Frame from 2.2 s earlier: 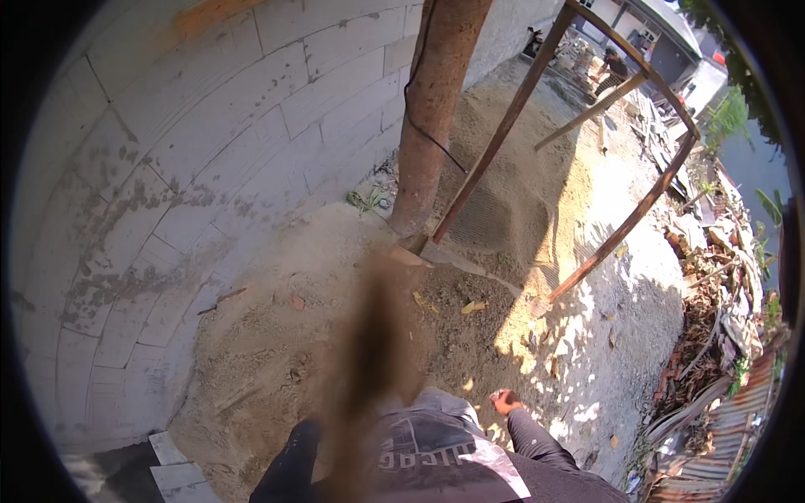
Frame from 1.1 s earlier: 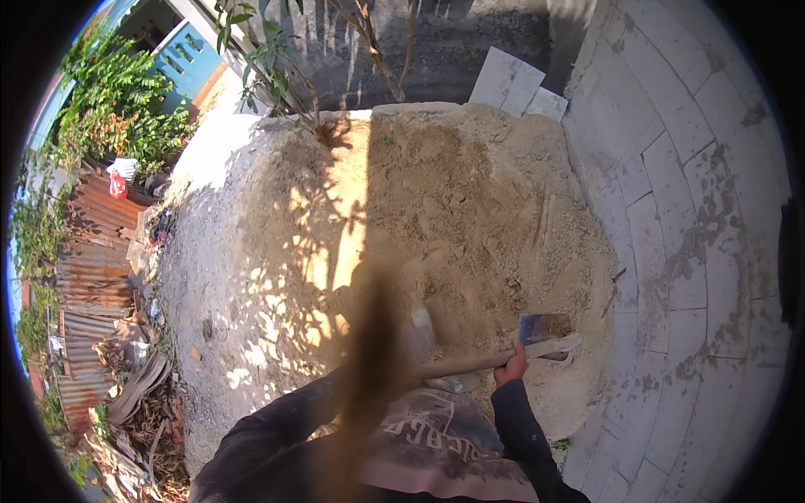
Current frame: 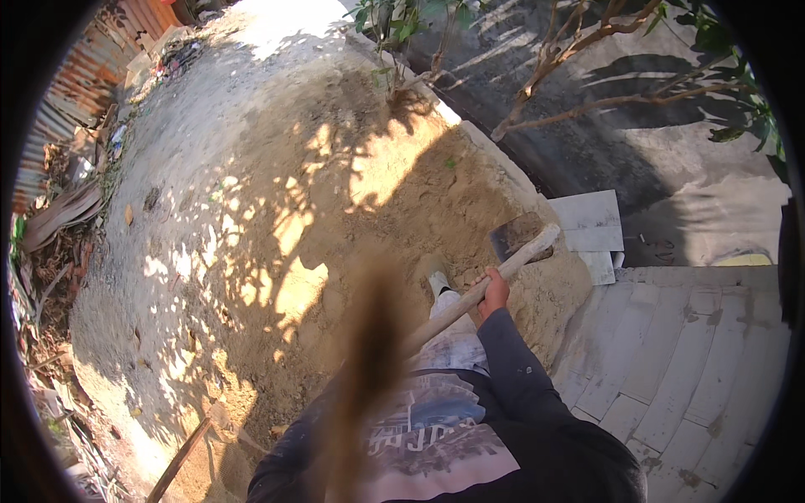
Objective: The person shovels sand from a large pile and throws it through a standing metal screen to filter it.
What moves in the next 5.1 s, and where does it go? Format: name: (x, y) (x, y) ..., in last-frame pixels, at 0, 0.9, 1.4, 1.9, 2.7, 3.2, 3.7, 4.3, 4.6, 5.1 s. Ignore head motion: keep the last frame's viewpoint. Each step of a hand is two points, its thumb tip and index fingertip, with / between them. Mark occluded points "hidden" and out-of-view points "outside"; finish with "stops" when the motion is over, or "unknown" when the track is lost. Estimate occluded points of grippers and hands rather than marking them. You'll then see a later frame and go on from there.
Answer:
wooden-handled hoe: (481, 292) (497, 251) (443, 256) outside (426, 282) (506, 171) (514, 231) (468, 230) outside (274, 485)
left hand: (396, 371)/(387, 350) (516, 282)/(503, 290) (428, 355)/(422, 349) outside (406, 428)/(387, 418) (505, 247)/(491, 245) (542, 257)/(536, 268) (458, 338)/(458, 332) outside outside
right hand: (491, 267)/(491, 271) (491, 241)/(489, 247) (487, 153)/(476, 160) outside (420, 251)/(422, 254) (498, 184)/(503, 186) (509, 230)/(506, 238) (508, 123)/(490, 130) (187, 480)/(190, 472) (227, 443)/(233, 445)

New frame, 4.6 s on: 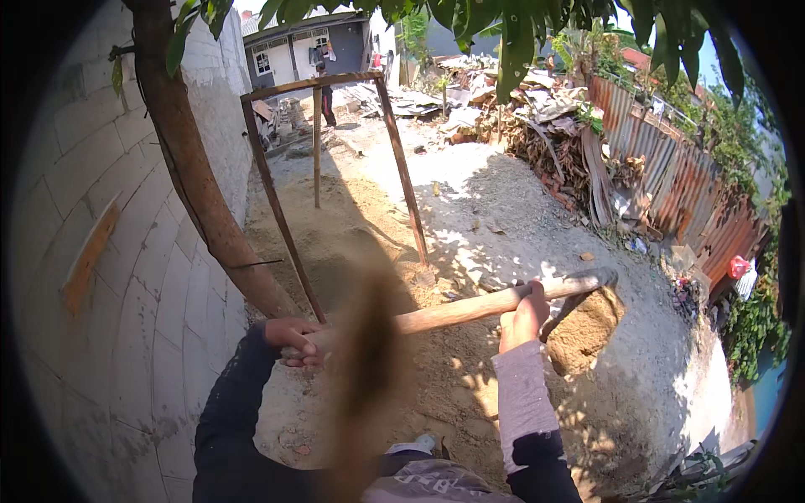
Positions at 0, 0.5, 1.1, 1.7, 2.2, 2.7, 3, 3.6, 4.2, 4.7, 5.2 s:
wooden-handled hoe: (484, 306) (457, 331) outside outside outside (552, 437) (385, 261) (498, 444) outside outside outside
left hand: (311, 351)/(334, 355) (329, 358)/(331, 341) outside outside outside (471, 423)/(472, 437) (269, 332)/(276, 299) (398, 428)/(402, 419) outside outside outside
right hand: (536, 280)/(532, 283) (493, 312)/(489, 315) unknown

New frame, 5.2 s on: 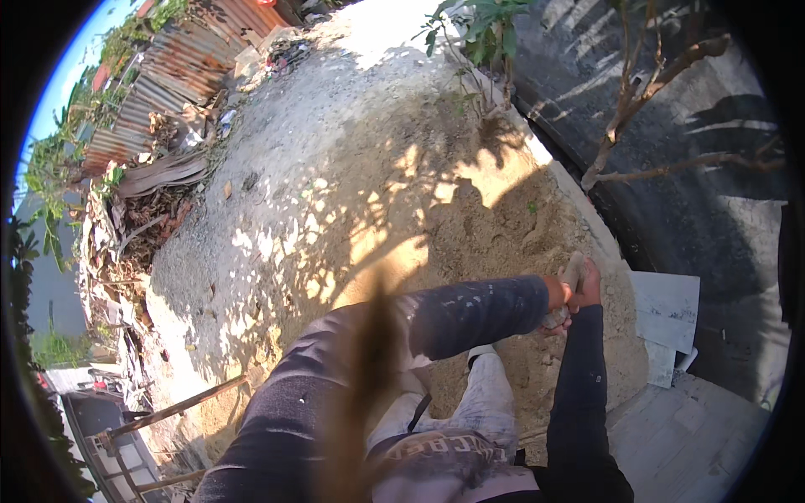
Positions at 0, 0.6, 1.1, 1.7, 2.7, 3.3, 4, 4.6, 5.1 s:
wooden-handled hoe: (570, 279) (189, 469) (260, 416) (522, 355) (564, 289) (452, 312) (194, 480) (429, 399) (513, 276)
left hand: (581, 306)/(574, 314) outside (299, 495)/(292, 491) (449, 421)/(439, 405) (551, 336)/(549, 334) (384, 398)/(391, 399) outside (363, 455)/(362, 441) (476, 379)/(471, 370)
right hand: (586, 258)/(572, 262) (162, 406)/(165, 407) (245, 385)/(247, 387) (544, 328)/(546, 332) (563, 270)/(559, 275) (518, 226)/(509, 236) (174, 439)/(178, 444) (471, 350)/(478, 353) (517, 250)/(523, 247)

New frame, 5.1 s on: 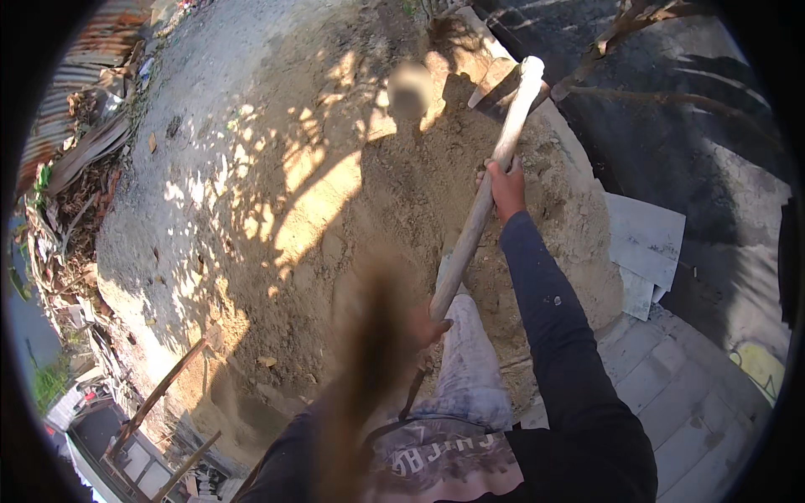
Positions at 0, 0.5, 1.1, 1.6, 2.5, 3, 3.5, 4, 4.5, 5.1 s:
wooden-handled hoe: (485, 195) (483, 236) (532, 221) (171, 477) (341, 322) (422, 125) (505, 169) (541, 149) (233, 365) (210, 476)
left hand: (449, 323)/(442, 310) (504, 306)/(496, 307) (524, 292)/(518, 297) outside (326, 411)/(321, 396) (449, 284)/(438, 287) (545, 213)/(543, 225) (572, 171)/(572, 181) (258, 472)/(270, 459) outside
right hand: (490, 162)/(496, 159) (479, 239)/(482, 247) (568, 152)/(551, 158) (128, 430)/(134, 428) (348, 242)/(358, 241) (409, 83)/(419, 79) (496, 171)/(503, 175) (536, 123)/(528, 131) (211, 207)/(221, 218) (162, 427)/(170, 428)

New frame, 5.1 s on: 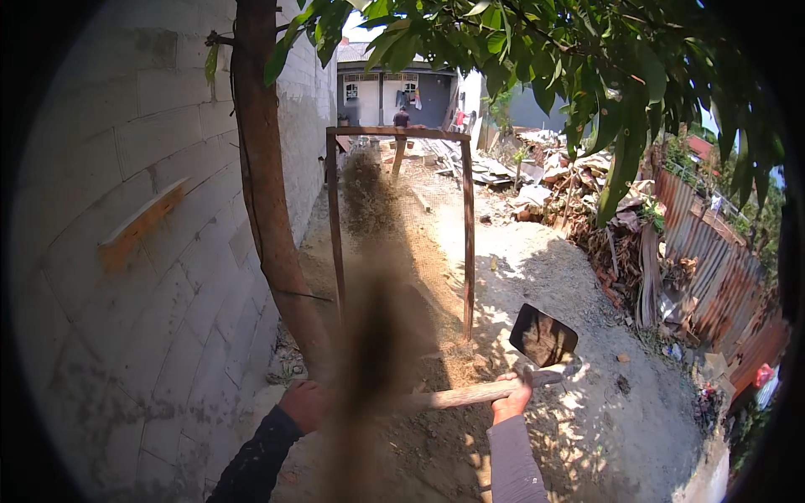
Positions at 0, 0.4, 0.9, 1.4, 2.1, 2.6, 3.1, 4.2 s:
wooden-handled hoe: (472, 394) (547, 492) (583, 488) (555, 488) (510, 484) (474, 392) (442, 346) (375, 212)
left hand: (334, 416)/(342, 395) (443, 502)/(441, 495) (561, 485)/(562, 471) outside/(690, 495) outside (429, 435)/(425, 431) (422, 359)/(418, 357) (314, 204)/(318, 196)
right hand: (530, 369)/(522, 375) (561, 478)/(558, 480) (603, 485)/(599, 487) (585, 482)/(581, 484) (539, 453)/(537, 455) (486, 380)/(485, 385) (451, 343)/(451, 345) (363, 205)/(360, 214)

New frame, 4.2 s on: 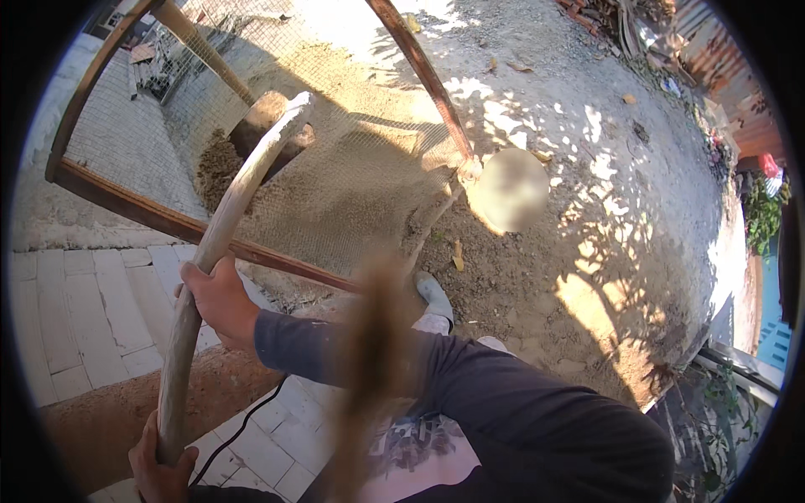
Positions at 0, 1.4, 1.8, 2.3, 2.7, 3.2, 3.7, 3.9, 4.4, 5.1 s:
wooden-handled hoe: (220, 233) (401, 467) (439, 453) (485, 430) (530, 435) (555, 442) (510, 411) (474, 375) (507, 393) (548, 416)
left hand: (196, 449)/(165, 412) (493, 284)/(487, 282) (528, 313)/(523, 312) (533, 327)/(528, 324) (543, 298)/(538, 298) (606, 334)/(601, 329) (635, 356)/(632, 351) (648, 377)/(644, 373) (633, 334)/(632, 330) (618, 423)/(613, 421)
right hand: (190, 262)/(207, 262) (428, 467)/(432, 462) (424, 428)/(419, 426) (465, 429)/(459, 428) (522, 430)/(516, 429) (553, 439)/(546, 438) (516, 395)/(509, 394) (493, 353)/(487, 350) (568, 312)/(568, 305) (551, 415)/(549, 411)

